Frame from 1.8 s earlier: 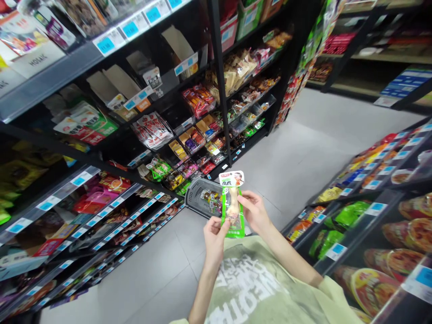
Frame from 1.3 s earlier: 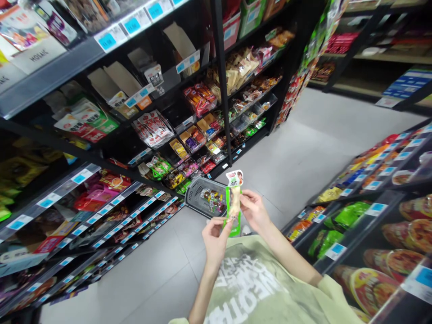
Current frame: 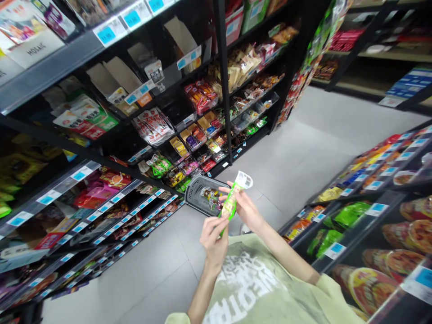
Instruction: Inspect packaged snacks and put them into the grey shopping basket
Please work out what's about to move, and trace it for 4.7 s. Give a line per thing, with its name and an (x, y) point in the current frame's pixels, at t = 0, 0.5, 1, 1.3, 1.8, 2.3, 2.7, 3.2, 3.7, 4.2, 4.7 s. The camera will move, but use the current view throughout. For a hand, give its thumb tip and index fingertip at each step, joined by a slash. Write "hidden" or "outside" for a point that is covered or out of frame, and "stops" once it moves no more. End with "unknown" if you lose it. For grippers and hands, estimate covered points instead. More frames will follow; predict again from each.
green-edged chicken foot snack packet: (232, 202) (243, 203) (240, 205) (238, 212) (226, 217) (226, 218) (225, 219) (222, 216) stops
left hand: (226, 224)/(230, 222) (248, 246)/(258, 245) (248, 253)/(263, 252) (224, 228)/(228, 215) (220, 204)/(219, 211) (220, 204)/(221, 211) (219, 205)/(220, 210) (216, 204)/(218, 209) (222, 209)/(218, 209) (223, 210)/(217, 209) (214, 206)/(210, 208)
right hand: (236, 192)/(228, 184) (253, 185)/(228, 196) (245, 187)/(229, 191) (238, 191)/(233, 202) (223, 211)/(227, 204) (224, 210)/(226, 203) (223, 211)/(223, 202) (225, 203)/(225, 204) (225, 200)/(224, 202) (223, 204)/(223, 203) (224, 208)/(224, 201)

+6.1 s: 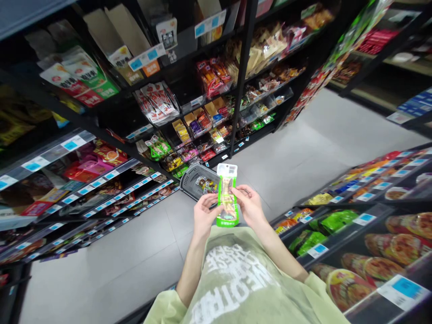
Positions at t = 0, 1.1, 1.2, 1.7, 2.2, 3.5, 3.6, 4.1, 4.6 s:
green-edged chicken foot snack packet: (227, 195) (237, 195) (234, 189) (234, 184) (207, 188) (205, 191) stops
left hand: (225, 207)/(216, 196) (234, 204)/(228, 197) (227, 200)/(226, 195) (204, 179)/(203, 172) (182, 176)/(185, 179) (180, 187)/(179, 191) (184, 187)/(183, 190) (231, 185)/(232, 187) (205, 199)/(205, 200)
right hand: (233, 190)/(236, 189) (237, 187)/(236, 183) (230, 188)/(230, 179) (209, 166)/(210, 165) (186, 176)/(191, 178) unknown

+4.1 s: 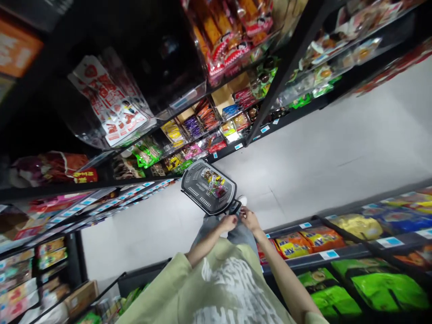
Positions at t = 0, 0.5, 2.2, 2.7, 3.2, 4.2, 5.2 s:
yellow and white meat snack packet: hidden hidden (217, 181) (209, 187) (187, 213) (144, 227) (143, 223)
yellow and white meat snack packet: hidden hidden (218, 182) (210, 191) (192, 213) (160, 231) (162, 232)
left hand: (238, 222)/(238, 222) (204, 220)/(205, 219) (187, 204)/(188, 203) (189, 212)/(190, 210) (183, 220)/(191, 213) (136, 227)/(150, 218) (135, 224)/(149, 217)
right hand: (241, 213)/(238, 208) (222, 197)/(222, 192) (220, 182)/(221, 180) (210, 190)/(211, 187) (189, 215)/(189, 213) (143, 233)/(155, 225) (145, 231)/(157, 224)

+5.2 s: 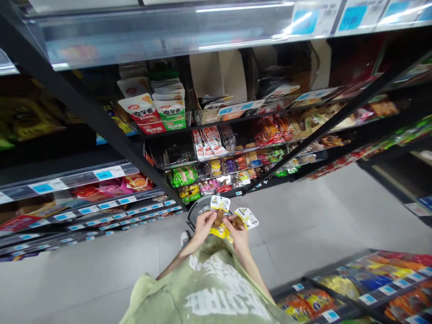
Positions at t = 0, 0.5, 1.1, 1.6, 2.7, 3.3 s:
yellow and white meat snack packet: (218, 216) (218, 217) (210, 217) (193, 217) stops
left hand: (217, 213)/(219, 213) (217, 214)/(218, 214) (209, 212)/(211, 214) (197, 211)/(200, 219) (199, 215)/(202, 219) (200, 213)/(201, 221)

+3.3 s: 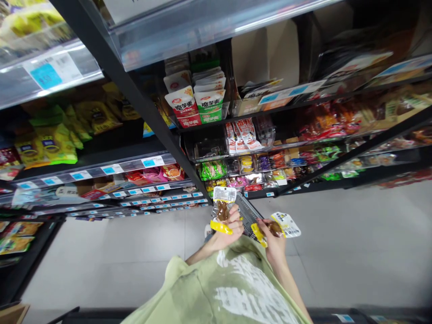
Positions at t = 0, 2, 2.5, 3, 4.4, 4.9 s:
yellow and white meat snack packet: (223, 210) (223, 212) (221, 183) hidden hidden hidden
yellow and white meat snack packet: (276, 229) (282, 239) (292, 233) (303, 226) (293, 240) (269, 224)
left hand: (230, 206)/(230, 214) (227, 212)/(223, 210) (229, 185)/(228, 183) (256, 225)/(252, 225) (300, 248)/(291, 241) (274, 225)/(273, 221)
right hand: (259, 221)/(264, 221) (265, 230)/(270, 233) unknown

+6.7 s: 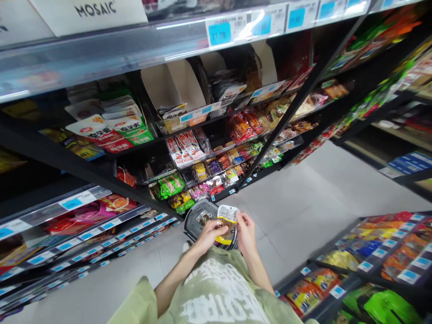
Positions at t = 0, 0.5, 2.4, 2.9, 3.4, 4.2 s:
yellow and white meat snack packet: (225, 225) (229, 226) (186, 197) hidden hidden hidden
left hand: (229, 226)/(229, 231) (232, 227)/(234, 230) (194, 203)/(193, 202) (214, 235)/(212, 240) unknown
right hand: (236, 212)/(235, 218) (242, 212)/(242, 222) (248, 259)/(246, 265) (249, 253)/(249, 257) (246, 253)/(250, 254) (249, 251)/(252, 255)

